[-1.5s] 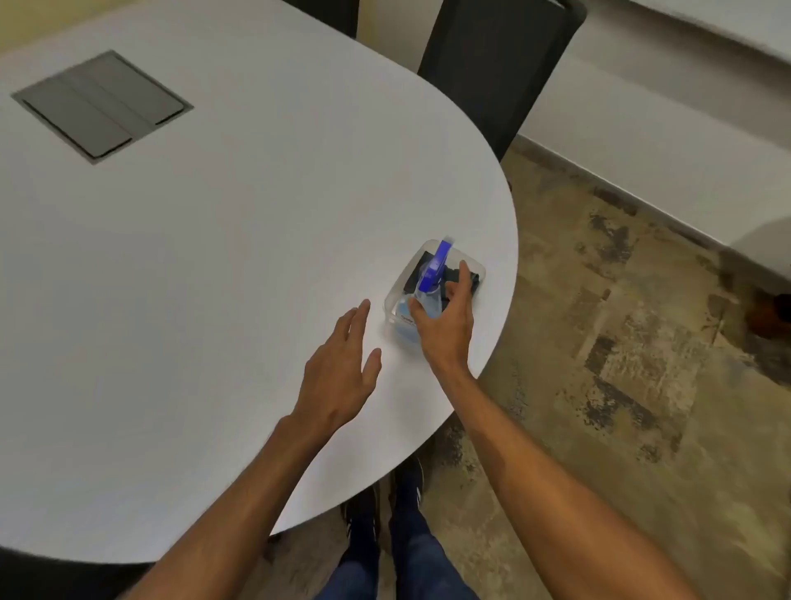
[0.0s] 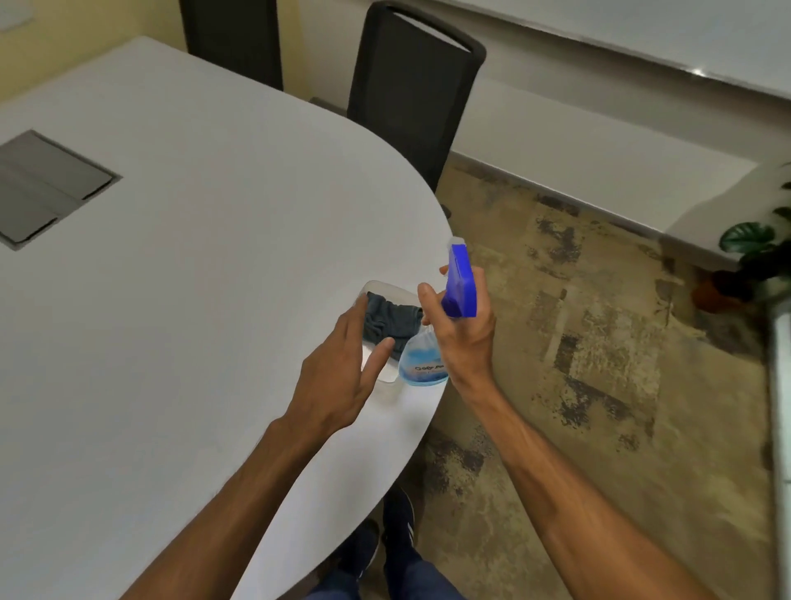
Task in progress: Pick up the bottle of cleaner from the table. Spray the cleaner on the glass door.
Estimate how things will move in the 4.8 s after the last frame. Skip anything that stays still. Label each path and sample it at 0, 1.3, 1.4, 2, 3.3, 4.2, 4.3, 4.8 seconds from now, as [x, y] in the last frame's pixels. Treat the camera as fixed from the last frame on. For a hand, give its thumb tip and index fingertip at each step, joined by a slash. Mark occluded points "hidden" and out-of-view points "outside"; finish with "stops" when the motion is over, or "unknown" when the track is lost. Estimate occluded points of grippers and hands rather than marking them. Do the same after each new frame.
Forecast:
spray bottle of blue glass cleaner: [438, 332] outside outside hidden hidden hidden hidden hidden
left hand: [393, 341]/[366, 294] outside outside unknown
right hand: [426, 285]/[448, 273] outside unknown

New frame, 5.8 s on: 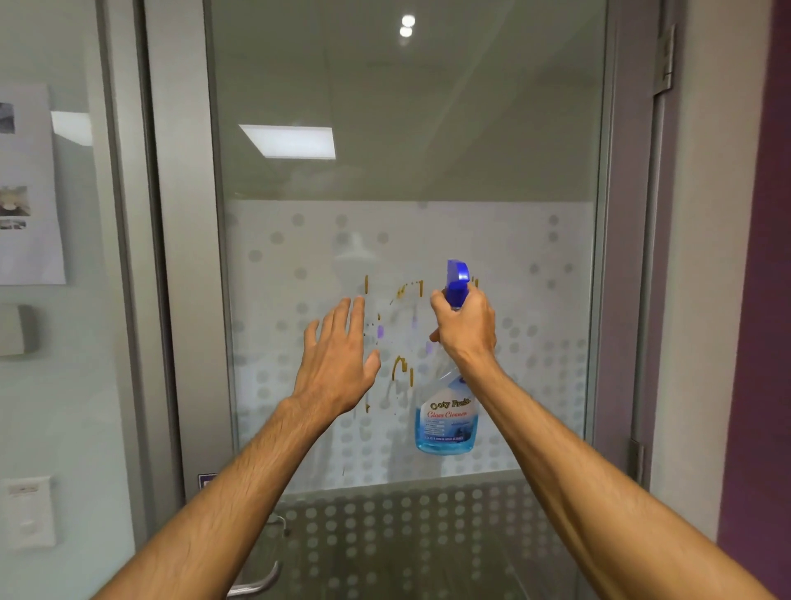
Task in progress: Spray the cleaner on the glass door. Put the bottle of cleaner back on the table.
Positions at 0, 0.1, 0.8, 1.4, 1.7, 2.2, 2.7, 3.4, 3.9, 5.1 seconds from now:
spray bottle of blue glass cleaner: [450, 375] [470, 375] [476, 460] [459, 534] outside outside hidden hidden hidden hidden
left hand: [377, 345]/[356, 294] [389, 346]/[368, 295] [414, 374]/[391, 324] [389, 481]/[360, 417] [352, 578]/[316, 502] outside unknown
right hand: [440, 292]/[451, 298] [460, 293]/[469, 299] [447, 382]/[459, 382] [428, 458]/[442, 457] [382, 538]/[403, 528] outside unknown

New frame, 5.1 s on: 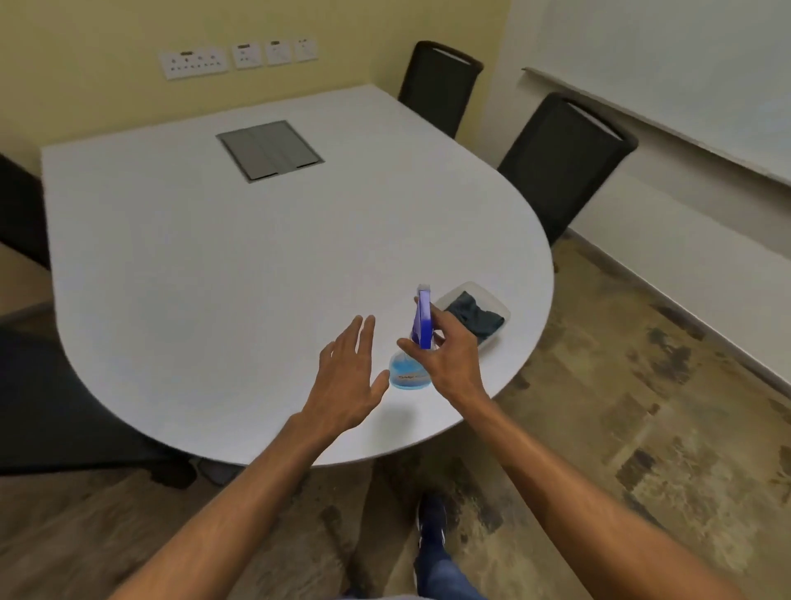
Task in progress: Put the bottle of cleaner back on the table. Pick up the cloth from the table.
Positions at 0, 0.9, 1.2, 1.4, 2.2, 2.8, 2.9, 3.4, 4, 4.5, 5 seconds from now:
spray bottle of blue glass cleaner: [414, 350] [386, 324] [387, 324] stops
dark blue-grey cloth: [475, 317] [475, 317] [475, 317] [475, 317] [475, 317] [475, 317] [475, 317] [472, 310] [482, 280] [493, 246] [494, 244]
left hand: [394, 364]/[370, 313] [384, 326]/[354, 294] [382, 327]/[355, 296] [384, 329]/[356, 299] [442, 343]/[424, 321] [482, 343]/[450, 295] [481, 345]/[447, 296] [480, 344]/[446, 293] [500, 288]/[470, 274] [483, 245]/[468, 236] [498, 233]/[475, 202]
right hand: [403, 340]/[423, 314] [380, 309]/[391, 287] [381, 309]/[392, 288] [380, 310]/[393, 283] [455, 324]/[455, 310] [477, 313]/[459, 291] [475, 313]/[459, 295] [483, 299]/[469, 293] [489, 266]/[484, 260] [499, 235]/[497, 211] [502, 227]/[489, 221]

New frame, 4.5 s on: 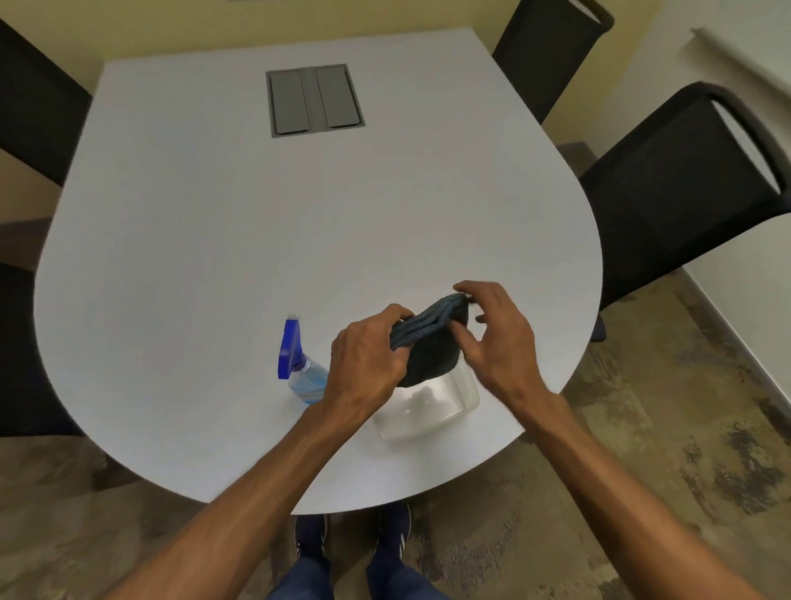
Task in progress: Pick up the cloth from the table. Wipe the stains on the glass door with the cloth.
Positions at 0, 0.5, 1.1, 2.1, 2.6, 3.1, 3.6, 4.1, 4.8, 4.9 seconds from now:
dark blue-grey cloth: [430, 339] [385, 366] [103, 512] outside hidden hidden hidden hidden hidden hidden
left hand: [415, 334]/[403, 312] [399, 349]/[378, 290] outside unknown
right hand: [451, 323]/[457, 287] [416, 336]/[401, 320] [189, 432]/[149, 426] unknown

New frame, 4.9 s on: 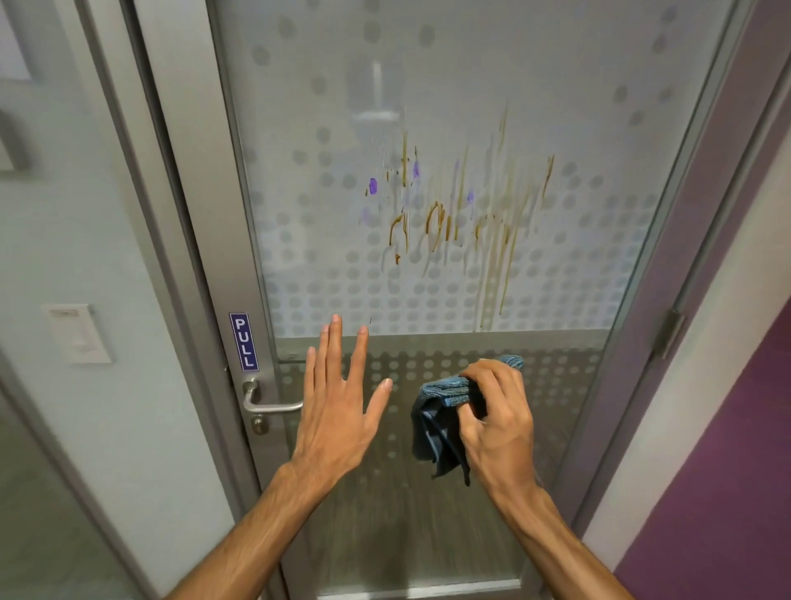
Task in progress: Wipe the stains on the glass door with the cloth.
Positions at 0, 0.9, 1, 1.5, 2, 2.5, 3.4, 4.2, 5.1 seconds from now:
dark blue-grey cloth: [447, 416] [388, 321] [389, 322] [452, 330] [492, 346] [518, 265] [460, 266] [411, 261] [404, 266]
left hand: [386, 381]/[357, 327] [339, 336]/[327, 299] [345, 334]/[328, 299] [403, 328]/[383, 292] [434, 330]/[419, 296] [430, 314]/[417, 278] [378, 275]/[359, 234] [350, 247]/[332, 204] [348, 235]/[331, 189]
right hand: [473, 406]/[467, 379] [359, 337]/[360, 302] [360, 335]/[358, 303] [437, 328]/[432, 305] [460, 351]/[478, 321] [487, 259]/[512, 226] [426, 268]/[438, 234] [375, 267]/[377, 233] [366, 274]/[375, 237]

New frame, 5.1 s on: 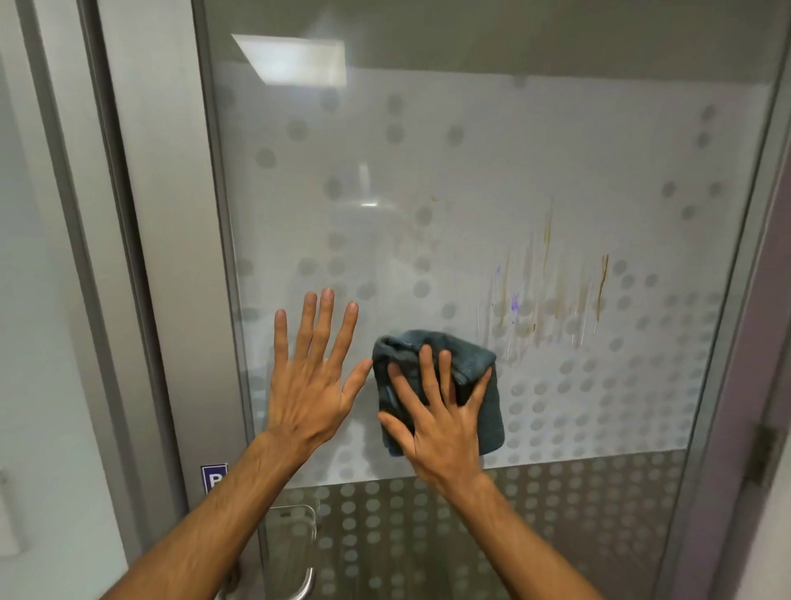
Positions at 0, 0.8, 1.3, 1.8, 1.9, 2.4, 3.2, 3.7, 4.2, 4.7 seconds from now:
dark blue-grey cloth: [438, 392] [452, 174] [458, 367] [487, 238] [494, 186] [501, 358] [560, 240] [587, 331] [641, 233] [636, 386]
left hand: [366, 359]/[345, 304] [388, 293]/[362, 237] [380, 298]/[364, 247] [396, 293]/[377, 242] [402, 293]/[384, 242] [421, 304]/[412, 255] [486, 291]/[475, 241] [517, 308]/[504, 258] [543, 298]/[533, 248] [570, 306]/[563, 255]
right hand: [387, 404]/[399, 357] [403, 172]/[434, 120] [412, 372]/[429, 326] [441, 228]/[458, 175] [447, 190]/[465, 136] [460, 370]/[471, 325] [519, 251]/[538, 203] [544, 336]/[552, 291] [600, 249]/[630, 201] [591, 388]/[605, 343]

